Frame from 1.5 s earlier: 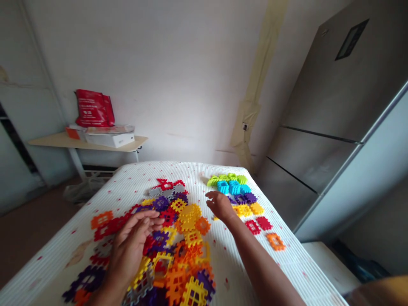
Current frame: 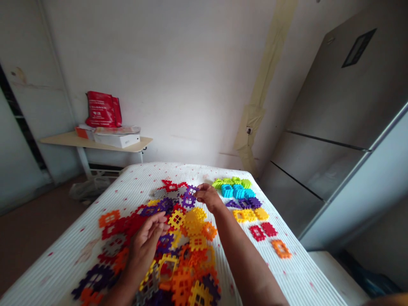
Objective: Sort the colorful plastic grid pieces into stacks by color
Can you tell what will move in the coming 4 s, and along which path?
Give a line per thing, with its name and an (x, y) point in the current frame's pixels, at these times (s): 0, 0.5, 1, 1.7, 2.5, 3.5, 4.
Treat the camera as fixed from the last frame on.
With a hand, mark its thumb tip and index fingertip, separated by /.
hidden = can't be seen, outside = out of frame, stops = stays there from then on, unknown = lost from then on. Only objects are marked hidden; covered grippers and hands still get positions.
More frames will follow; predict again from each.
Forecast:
purple square grid piece: (189, 196) (176, 218) (171, 216) (181, 208) (215, 200) stops
purple square grid piece: hidden (176, 236) (175, 232) (173, 228) (175, 230) (176, 229) (170, 222)
left hand: (163, 221)/(164, 214) (173, 229)/(171, 221) (173, 229)/(170, 222) (173, 230)/(172, 222) (172, 231)/(173, 223) (170, 227)/(171, 219) (165, 222)/(164, 212)
right hand: (191, 194)/(198, 191) (178, 221)/(181, 212) (174, 221)/(177, 216) (179, 218)/(184, 205) (215, 203)/(218, 203) (214, 186)/(213, 187) (167, 234)/(178, 218)

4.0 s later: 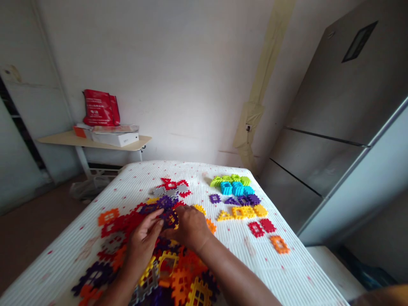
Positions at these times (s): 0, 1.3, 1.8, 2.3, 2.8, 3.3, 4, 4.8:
purple square grid piece: (169, 219) (180, 207) (214, 197) stops
purple square grid piece: hidden hidden (165, 239) (165, 239) (165, 239) (165, 239) (164, 236) (171, 226)
left hand: (163, 220)/(162, 210) (162, 218)/(158, 211) (163, 218)/(160, 211) (163, 219)/(160, 212) (160, 218)/(159, 211) (132, 210)/(134, 204) (153, 205)/(156, 203) (149, 210)/(152, 210)
right hand: (166, 232)/(176, 216) (182, 215)/(187, 206) (215, 200)/(218, 199) (214, 201)/(217, 200) (214, 202)/(217, 199) (207, 196)/(207, 193) (165, 250)/(169, 233) (179, 224)/(174, 223)

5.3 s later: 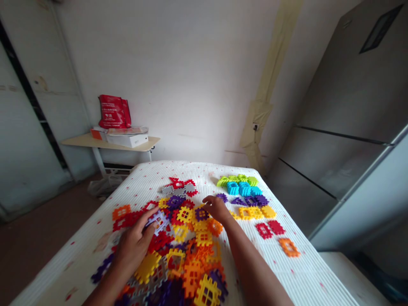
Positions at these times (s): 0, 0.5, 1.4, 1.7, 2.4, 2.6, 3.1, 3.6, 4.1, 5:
purple square grid piece: (201, 213) (199, 212) (219, 196) (220, 197) (221, 197) stops
purple square grid piece: (157, 222) (159, 224) (160, 224) (161, 224) (162, 224) (161, 224) (163, 224) (165, 221) (162, 230) (166, 219)
left hand: (154, 221)/(156, 209) (155, 226)/(154, 220) (157, 226)/(156, 217) (157, 226)/(156, 218) (157, 226)/(156, 218) (158, 226)/(156, 218) (156, 222)/(158, 213) (158, 223)/(158, 210) (158, 224)/(157, 222) (157, 225)/(156, 222)
right hand: (207, 207)/(203, 204) (196, 219)/(205, 208) (221, 199)/(224, 197) (221, 200)/(224, 198) (223, 202)/(225, 198) (223, 202)/(225, 199) (185, 211)/(186, 204) (163, 235)/(170, 219) (165, 229)/(162, 219) (166, 226)/(172, 210)

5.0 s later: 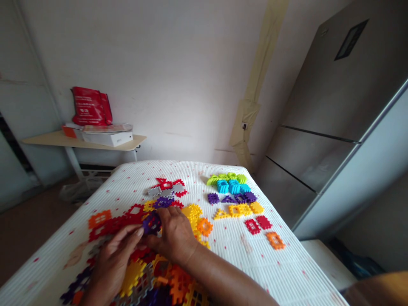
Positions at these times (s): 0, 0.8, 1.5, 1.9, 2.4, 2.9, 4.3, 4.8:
purple square grid piece: (151, 224) (211, 196) (210, 196) (211, 196) (212, 196) (213, 197) hidden hidden
purple square grid piece: (163, 202) (163, 202) (163, 202) (163, 203) (169, 197) (176, 202) (212, 189) (212, 196)
left hand: (142, 230)/(141, 226) (139, 227)/(140, 226) (143, 226)/(145, 225) (162, 201)/(161, 200) (172, 195)/(170, 193) (174, 198)/(175, 202) (126, 212)/(125, 211) (106, 224)/(107, 226)
right hand: (152, 231)/(159, 213) (212, 198)/(215, 197) (209, 196)/(213, 194) (206, 194)/(206, 192) (206, 195)/(205, 193) (175, 212)/(176, 195) (212, 193)/(214, 189) (214, 198)/(217, 197)

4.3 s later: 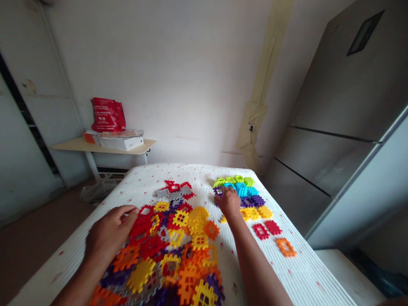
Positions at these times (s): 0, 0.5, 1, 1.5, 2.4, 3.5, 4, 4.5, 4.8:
purple square grid piece: hidden hidden hidden hidden (168, 210) (171, 215) (172, 216) (167, 222) (170, 222)
left hand: (137, 212)/(136, 212) (120, 223)/(121, 225) (123, 223)/(126, 225) (161, 225)/(171, 217) (164, 212)/(164, 210) (159, 217)/(160, 215) (166, 223)/(163, 231) (160, 218)/(161, 237) (166, 219)/(164, 223)
right hand: (219, 196)/(221, 191) (221, 201)/(224, 200) (221, 203)/(223, 199) (218, 199)/(221, 194) (200, 202)/(197, 198) (175, 213)/(172, 211) (179, 212)/(174, 209) (176, 219)/(169, 212) (175, 218)/(171, 213)

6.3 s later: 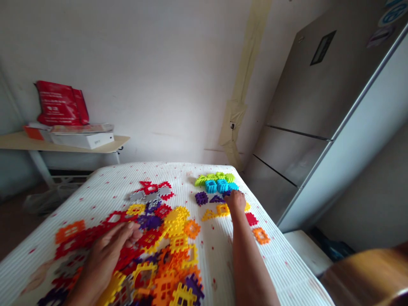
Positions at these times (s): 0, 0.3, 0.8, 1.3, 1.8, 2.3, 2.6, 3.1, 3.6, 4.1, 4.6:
purple square grid piece: (150, 222) (150, 222) (150, 222) (150, 222) (150, 222) (150, 222) (150, 222) (147, 225) (147, 226) (149, 226) (172, 205)
left hand: (135, 223)/(136, 225) (134, 223)/(136, 226) (134, 224)/(137, 226) (140, 236)/(150, 222) (141, 237)/(149, 224) (147, 239)/(151, 224) (145, 239)/(148, 220) (137, 230)/(142, 222) (138, 232)/(142, 233) (137, 233)/(145, 234) (140, 230)/(146, 221)
right hand: (228, 197)/(231, 195) (228, 197)/(230, 196) (229, 198)/(231, 196) (225, 191)/(226, 190) (222, 188)/(223, 187) (220, 187)/(221, 186) (218, 188)/(219, 186) (187, 200)/(185, 197) (152, 239)/(153, 229) (149, 243)/(153, 228) (176, 213)/(178, 210)

